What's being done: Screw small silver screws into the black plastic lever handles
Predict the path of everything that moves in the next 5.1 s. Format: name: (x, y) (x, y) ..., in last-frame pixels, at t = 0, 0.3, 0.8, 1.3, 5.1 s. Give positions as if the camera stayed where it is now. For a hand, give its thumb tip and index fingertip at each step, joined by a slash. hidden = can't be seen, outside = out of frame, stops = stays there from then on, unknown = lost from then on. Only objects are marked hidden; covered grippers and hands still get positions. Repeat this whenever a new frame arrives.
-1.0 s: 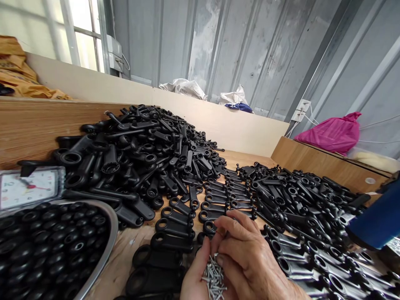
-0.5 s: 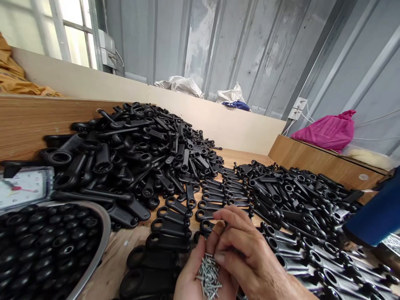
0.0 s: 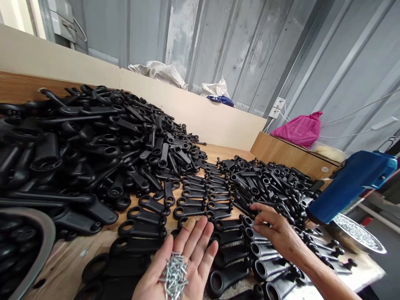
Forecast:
left hand: (170, 236)/(194, 219) (169, 235)/(192, 218) (171, 238)/(195, 220) (180, 237)/(198, 221) (163, 234)/(188, 218)
right hand: (254, 224)/(256, 231) (246, 224)/(246, 228) (243, 225)/(242, 229) (191, 288)/(187, 287) (245, 238)/(242, 246)

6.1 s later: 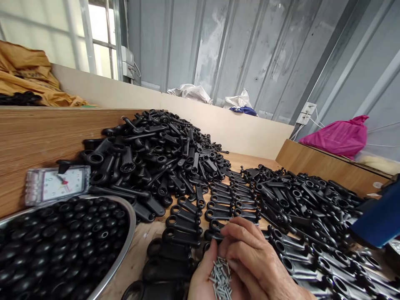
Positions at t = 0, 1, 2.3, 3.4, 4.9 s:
handful of small silver screws: (221, 279) (218, 278) (188, 266) stops
left hand: (217, 239)/(228, 229) (212, 239)/(224, 230) (183, 238)/(200, 216) (181, 235)/(199, 216) (181, 233)/(200, 215)
right hand: (233, 255)/(225, 261) (232, 270)/(225, 272) (239, 247)/(235, 255) (245, 243)/(240, 254) (246, 248)/(240, 259)

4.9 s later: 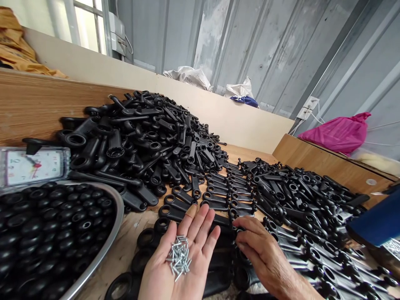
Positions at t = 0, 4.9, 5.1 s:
handful of small silver screws: (179, 257) (167, 272) (180, 270)
left hand: (174, 224)/(195, 206) (155, 229)/(190, 208) (171, 228)/(200, 209)
right hand: (242, 240)/(234, 250) (242, 255)/(230, 254) (243, 255)/(233, 254)

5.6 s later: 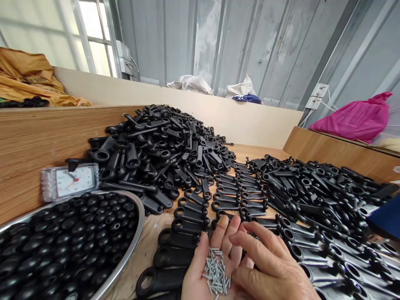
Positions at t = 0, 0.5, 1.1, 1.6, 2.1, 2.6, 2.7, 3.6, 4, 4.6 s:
handful of small silver screws: (216, 272) (218, 271) (180, 261) (206, 259) (216, 267) (221, 271) (221, 269) (221, 265) (207, 263) (186, 260)
left hand: (209, 232)/(226, 216) (211, 232)/(226, 219) (173, 227)/(194, 208) (198, 225)/(216, 209) (209, 232)/(220, 211) (221, 229)/(232, 218) (217, 230)/(230, 220) (213, 226)/(224, 216) unknown
right hand: (241, 258)/(226, 253) (232, 249)/(219, 245) (251, 240)/(247, 252) (248, 247)/(240, 250) (225, 260)/(219, 262) (232, 254)/(229, 269) (229, 254)/(228, 266) (227, 263)/(226, 270) (229, 255)/(224, 264) (257, 216)/(254, 224)

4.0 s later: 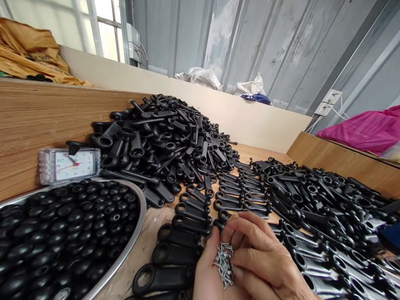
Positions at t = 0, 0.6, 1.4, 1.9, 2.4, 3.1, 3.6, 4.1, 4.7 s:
handful of small silver screws: (210, 266) (188, 261) (188, 259) (176, 258) (189, 259) (178, 256) (178, 255) (177, 256) (166, 255)
right hand: (235, 260)/(228, 268) (264, 221)/(259, 228) (252, 228)/(246, 236) (251, 243)/(248, 249) (256, 222)/(247, 222) (248, 219)/(240, 220) (247, 222)/(236, 217) (254, 233)/(247, 230) (233, 227)/(231, 230)

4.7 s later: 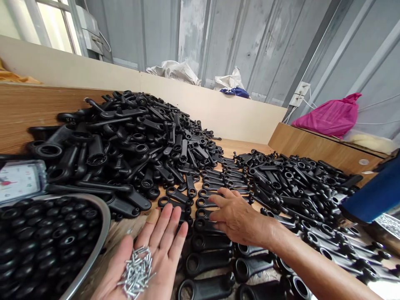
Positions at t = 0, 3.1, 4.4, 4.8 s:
handful of small silver screws: (138, 272) (199, 258) (190, 263) (132, 276)
left hand: (139, 237)/(154, 210) (201, 227)/(202, 207) (182, 226)/(205, 210) (123, 238)/(149, 211)
right hand: (216, 225)/(215, 228) (203, 242)/(203, 247) (226, 238)/(221, 246) (230, 207)/(228, 219)

